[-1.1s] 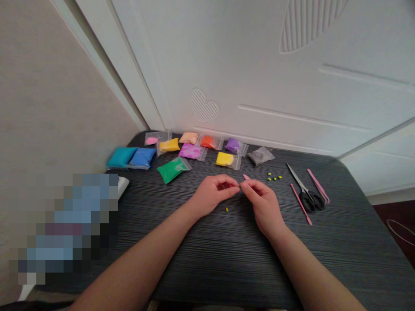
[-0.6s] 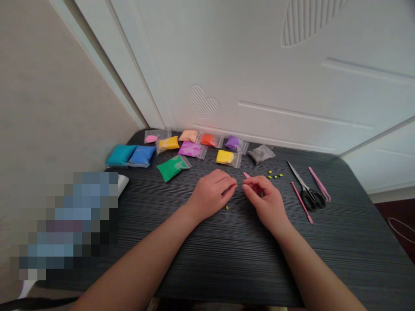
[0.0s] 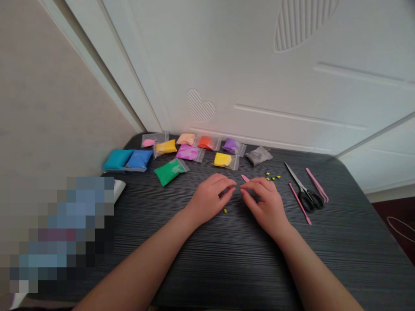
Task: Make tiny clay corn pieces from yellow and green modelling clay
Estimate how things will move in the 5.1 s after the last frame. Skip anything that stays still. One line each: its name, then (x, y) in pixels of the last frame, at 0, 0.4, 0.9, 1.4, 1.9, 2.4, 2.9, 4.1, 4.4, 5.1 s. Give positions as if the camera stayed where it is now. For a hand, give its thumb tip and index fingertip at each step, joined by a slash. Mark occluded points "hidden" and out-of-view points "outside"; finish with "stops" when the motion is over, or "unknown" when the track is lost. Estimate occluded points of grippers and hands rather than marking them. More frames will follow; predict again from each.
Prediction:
left hand: (234, 190)/(237, 187) (237, 191)/(236, 196) (236, 190)/(235, 192) (238, 191)/(237, 192) (239, 194)/(238, 192) (238, 192)/(240, 191) (237, 193)/(240, 192) (238, 191)/(239, 190) (239, 192)/(240, 187) (237, 190)/(236, 191)

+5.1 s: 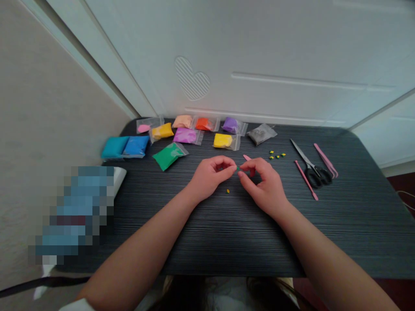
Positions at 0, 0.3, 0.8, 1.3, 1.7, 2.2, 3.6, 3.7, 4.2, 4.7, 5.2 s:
small yellow clay corn piece: (228, 191) (228, 191) (228, 191) (228, 191) (228, 191) (228, 191) (234, 179) (236, 179) (240, 180) stops
small green clay leaf: (238, 169) (238, 169) (238, 169) (238, 169) (240, 170) (237, 186) stops
left hand: (237, 168)/(237, 170) (238, 169)/(238, 172) (236, 168)/(238, 168) (237, 169)/(238, 168) (238, 169)/(239, 169) (226, 185)/(230, 185) (231, 179)/(235, 181) (233, 179)/(236, 180) (237, 181)/(240, 182) stops
right hand: (242, 174)/(241, 171) (242, 175)/(240, 170) (243, 175)/(240, 171) (243, 176)/(240, 173) (244, 176)/(241, 173) (242, 190)/(240, 189) (246, 188)/(242, 183) (247, 187)/(243, 182) stops

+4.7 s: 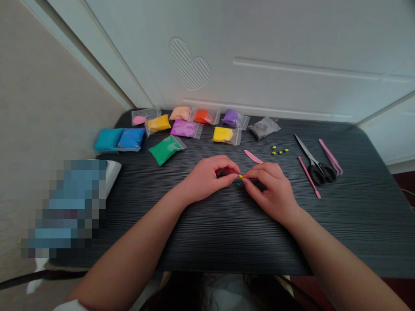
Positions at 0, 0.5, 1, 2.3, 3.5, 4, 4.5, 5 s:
small yellow clay corn piece: (241, 176) (241, 177) (241, 177) (240, 173) (236, 167) (239, 170) (240, 170) (243, 177)
small green clay leaf: (239, 184) (239, 184) (239, 184) (239, 184) (245, 177) (249, 175) (246, 178) (249, 181)
left hand: (236, 177)/(241, 175) (237, 178)/(241, 177) (238, 177)/(241, 177) (240, 174)/(240, 172) (237, 169)/(236, 165) (238, 170)/(238, 165) (239, 171)/(239, 165) (242, 179)/(243, 173)
right hand: (247, 182)/(244, 179) (247, 182)/(244, 178) (248, 182)/(245, 178) (250, 182)/(246, 176) (249, 179)/(246, 181) (253, 177)/(250, 176) (250, 186)/(246, 180) (255, 189)/(251, 184)

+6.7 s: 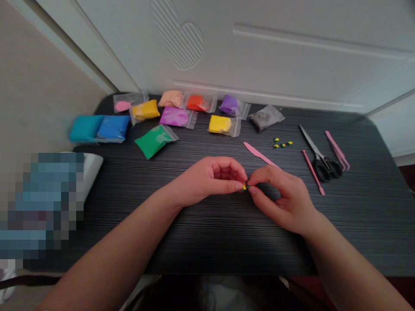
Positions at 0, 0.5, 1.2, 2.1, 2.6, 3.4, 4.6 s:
small yellow clay corn piece: (244, 187) (245, 188) (246, 186) (247, 177) stops
left hand: (243, 189)/(246, 182) (244, 189)/(247, 182) (246, 188)/(245, 181) (248, 178)/(244, 173) (249, 179)/(245, 172) (249, 180)/(248, 175) (248, 179)/(247, 176)
right hand: (253, 194)/(249, 191) (253, 194)/(249, 191) (254, 191)/(254, 188) (256, 186)/(250, 179) (255, 185)/(252, 180) (255, 184)/(253, 180) (255, 186)/(250, 183)

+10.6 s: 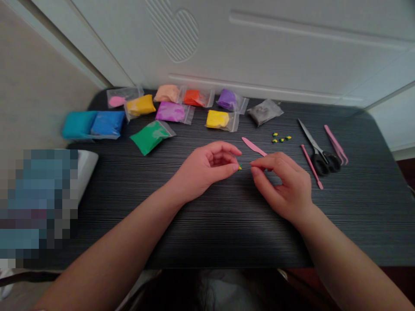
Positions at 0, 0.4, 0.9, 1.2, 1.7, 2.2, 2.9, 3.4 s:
small yellow clay corn piece: (240, 168) (238, 173) (236, 179) (235, 178) (235, 178) (234, 178) (236, 174) (269, 138)
left hand: (240, 167)/(241, 156) (234, 183)/(243, 176) (235, 181)/(241, 176) (231, 174)/(236, 174) (235, 183)/(241, 174) (233, 174)/(239, 176) (234, 175)/(237, 177) (271, 135)/(270, 137)
right hand: (256, 174)/(251, 168) (259, 169)/(253, 165) (259, 168)/(253, 166) (261, 165)/(256, 163) (256, 169)/(249, 167) (258, 165)/(250, 163) (294, 165)/(283, 165) (306, 204)/(296, 204)

